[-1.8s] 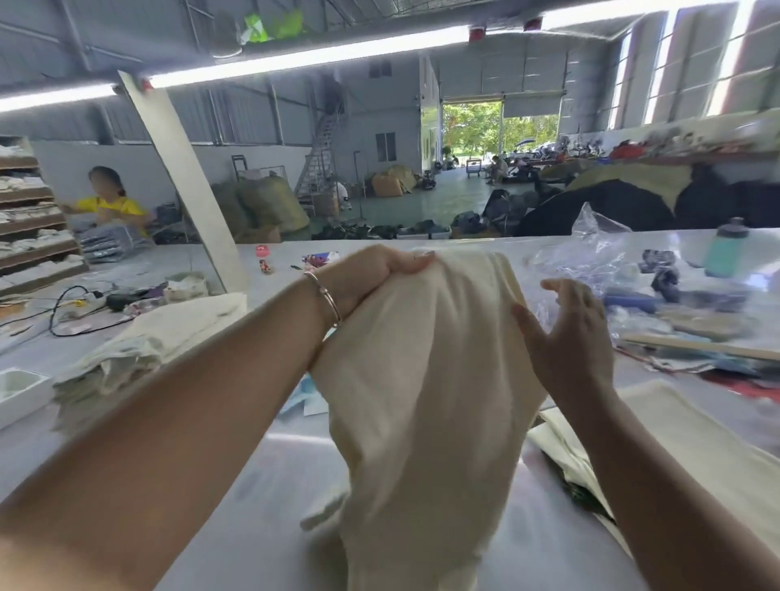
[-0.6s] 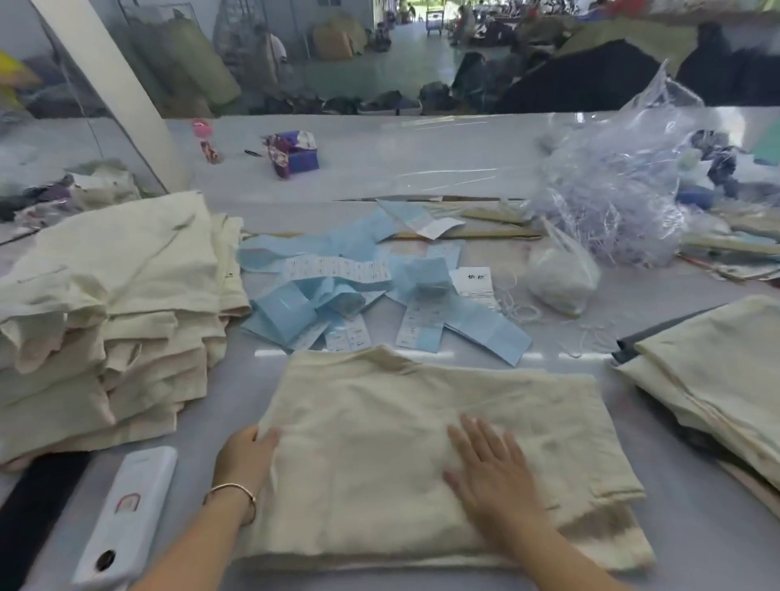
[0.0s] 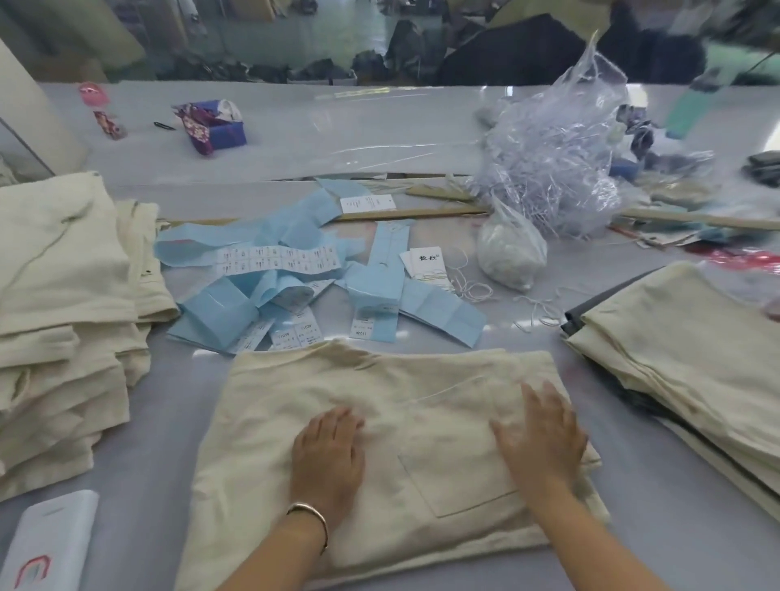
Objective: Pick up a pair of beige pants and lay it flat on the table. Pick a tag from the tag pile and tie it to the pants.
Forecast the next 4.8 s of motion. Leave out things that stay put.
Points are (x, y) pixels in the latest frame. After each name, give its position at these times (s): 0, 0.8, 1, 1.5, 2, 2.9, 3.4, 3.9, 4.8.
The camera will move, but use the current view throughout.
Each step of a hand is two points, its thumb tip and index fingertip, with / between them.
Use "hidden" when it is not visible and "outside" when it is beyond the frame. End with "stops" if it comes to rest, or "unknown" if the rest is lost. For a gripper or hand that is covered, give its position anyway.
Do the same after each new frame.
beige pants: (384, 463) (344, 464) (344, 467) (345, 467) (342, 468) (335, 473) stops
left hand: (356, 449)/(360, 437) (488, 393)/(500, 401) (469, 374)/(471, 374) (514, 361)/(498, 375) (445, 401)/(474, 408) (445, 411)/(496, 413) (504, 405)/(528, 403) (551, 447)/(557, 442) (568, 446)/(522, 364)
right hand: (492, 418)/(522, 385) (517, 406)/(527, 399) (551, 411)/(542, 383) (561, 413)/(525, 371) (554, 399)/(533, 342) (527, 414)/(534, 421) (552, 448)/(557, 445) (565, 455)/(554, 453) (558, 415)/(564, 434)

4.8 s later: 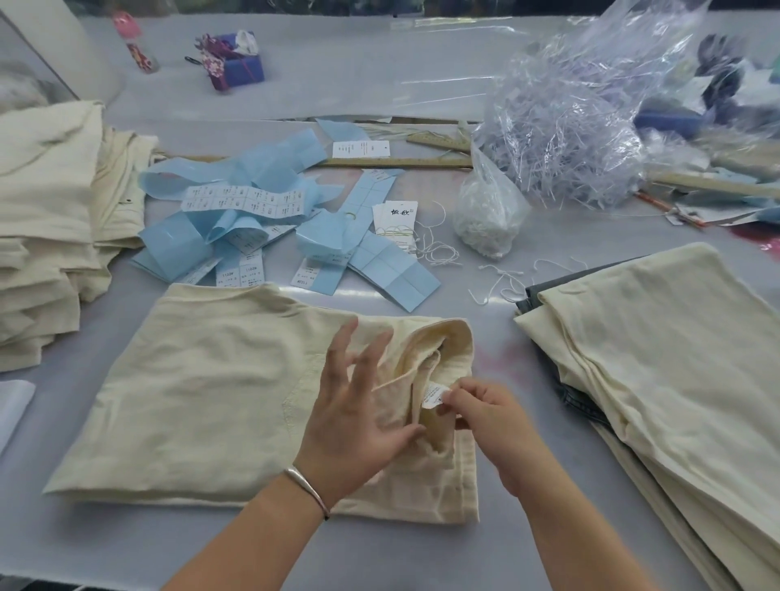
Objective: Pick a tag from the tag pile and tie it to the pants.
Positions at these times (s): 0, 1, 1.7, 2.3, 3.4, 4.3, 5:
beige pants: (280, 408) (332, 389) stops
small white printed sticker: (411, 349) (411, 349) (411, 349) (240, 273) (237, 271) (153, 244) (332, 292)
left hand: (426, 427)/(392, 331) (235, 343)/(238, 339) (221, 266)/(213, 251) (232, 263)/(229, 254) (231, 254)/(229, 251) (138, 244)/(139, 239) (319, 281)/(307, 254)
right hand: (441, 394)/(437, 415) (270, 298)/(263, 294) (234, 257)/(235, 256) (239, 254)/(236, 260) (249, 256)/(242, 258) (243, 245)/(246, 255) (433, 250)/(430, 243)

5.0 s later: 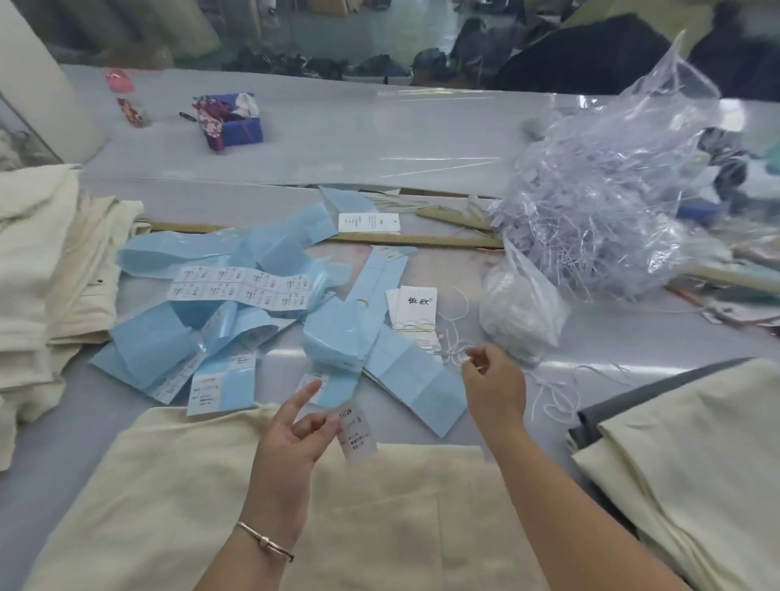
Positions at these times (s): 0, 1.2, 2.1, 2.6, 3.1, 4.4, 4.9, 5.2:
white hang tag with black characters: (418, 314) (421, 301) (417, 305) (430, 259) (413, 359) outside outside outside
small white printed sticker: (355, 433) (396, 334) (391, 339) (382, 321) (374, 323) (299, 541) outside (316, 576)
left hand: (339, 420)/(323, 378) (428, 294)/(419, 310) (411, 302)/(416, 310) (384, 285)/(395, 292) (328, 325)/(348, 294) outside/(205, 473) outside/(190, 530) outside/(201, 506)
right hand: (468, 363)/(464, 353) (420, 319)/(415, 299) (418, 311)/(415, 306) (433, 266)/(432, 268) (429, 368)/(430, 297) outside/(392, 511) outside/(379, 542) outside

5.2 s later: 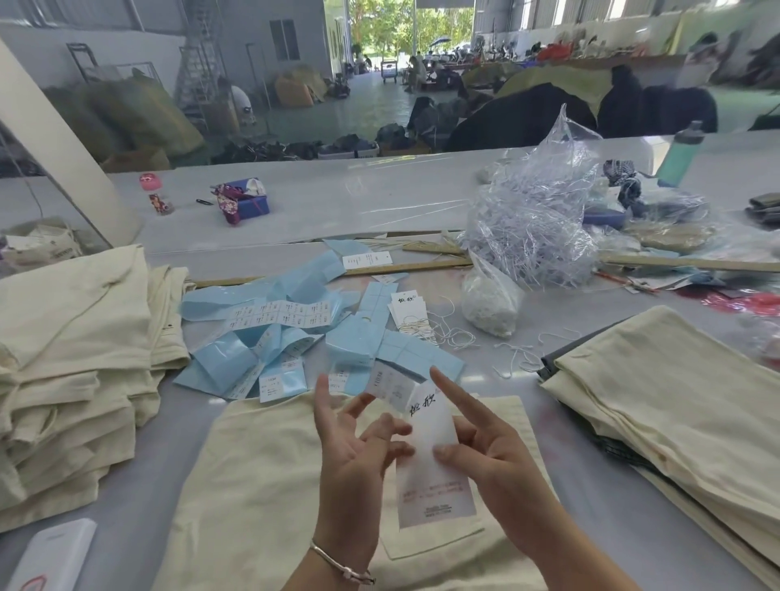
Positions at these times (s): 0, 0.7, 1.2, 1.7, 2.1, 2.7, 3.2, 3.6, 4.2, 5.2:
white hang tag with black characters: (431, 455) (434, 443) (454, 451) (428, 445) (424, 444) (432, 429) (423, 426) (439, 446) (481, 440) (442, 421)
small white printed sticker: (391, 386) (389, 388) (386, 390) (417, 425) (422, 439) (431, 428) (424, 422) (441, 450) (484, 442) (446, 427)
left hand: (388, 417)/(331, 362) (426, 423)/(331, 344) (392, 403)/(324, 342) (415, 430)/(349, 348) (426, 446)/(366, 357) (449, 444)/(373, 346) (426, 458)/(400, 402) (433, 485)/(426, 455) (486, 411)/(488, 418) (442, 397)/(431, 378)
right hand: (432, 450)/(425, 377) (436, 490)/(455, 373) (446, 485)/(444, 402) (438, 499)/(431, 403) (434, 504)/(423, 401) (432, 482)/(434, 387) (423, 463)/(426, 385) (438, 420)/(440, 383) (481, 388)/(476, 382) (477, 349)/(483, 348)

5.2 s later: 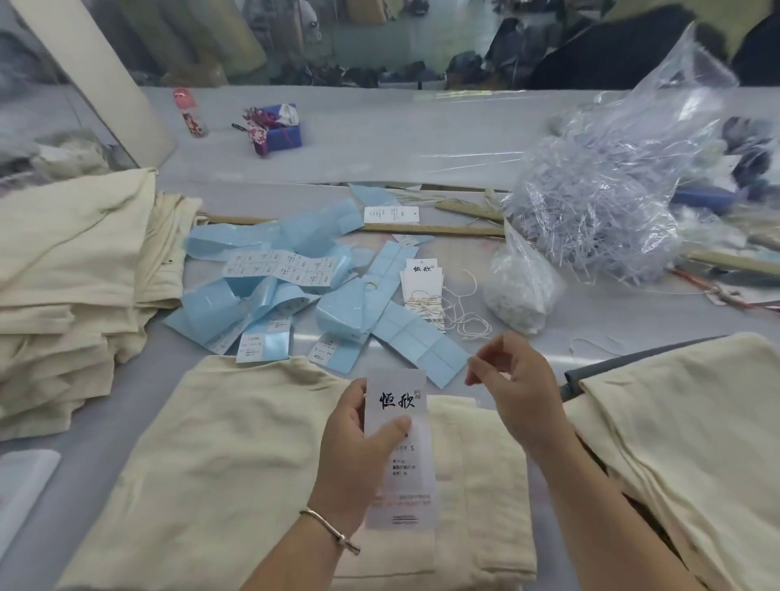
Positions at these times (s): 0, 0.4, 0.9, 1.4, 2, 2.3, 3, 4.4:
white hang tag with black characters: (400, 448) (359, 518) (321, 508) outside (667, 546) (657, 482) (564, 504) (587, 510)
small white printed sticker: (403, 458) (355, 536) hidden hidden hidden (665, 494) (582, 512) hidden
thin white tag string: (475, 369) (386, 430) (339, 485) (432, 558) (691, 476) (622, 474) (501, 523) (497, 501)
left hand: (408, 418)/(400, 391) (367, 456)/(386, 437) (330, 482)/(331, 497) (415, 484)/(405, 494) (496, 542)/(504, 532) (529, 579)/(510, 557) (477, 537)/(487, 534) (491, 507)/(496, 500)
right hand: (473, 360)/(478, 363) (391, 431)/(390, 427) (349, 496)/(349, 484) (412, 524)/(415, 480) (698, 455)/(702, 464) (551, 511)/(557, 517) (496, 545)/(500, 553) (499, 494)/(504, 500)

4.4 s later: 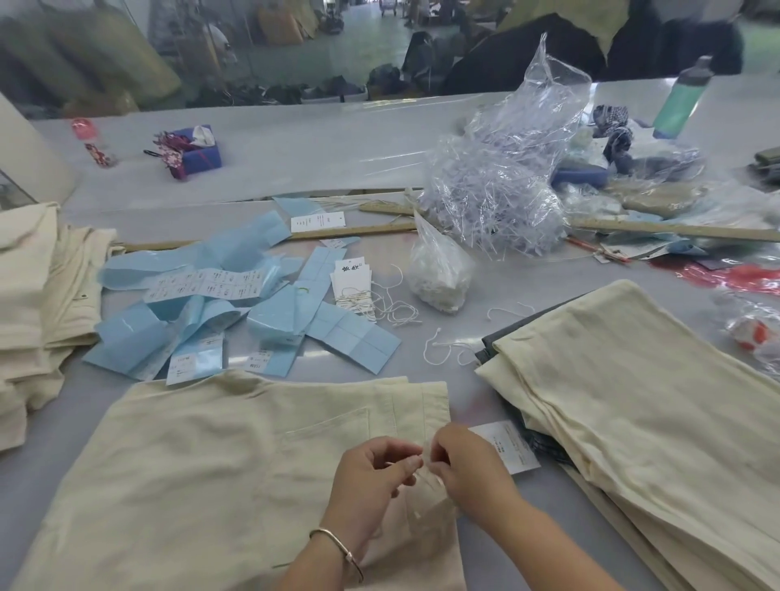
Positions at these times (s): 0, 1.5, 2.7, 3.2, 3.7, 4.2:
beige pants: (256, 487) (256, 487) (256, 487) (256, 487) (256, 487) (285, 480)
white hang tag with black characters: (502, 448) (449, 487) (461, 492) (463, 499) (469, 501) (436, 490)
left hand: (418, 463)/(421, 455) (430, 453)/(425, 446) (440, 455)/(421, 435) (435, 462)/(417, 456) (204, 485)/(206, 489) (108, 504)/(69, 506)
right hand: (430, 453)/(433, 457) (438, 454)/(456, 441) (443, 460)/(457, 442) (438, 463)/(452, 453) (252, 442)/(243, 415) (254, 442)/(297, 398)

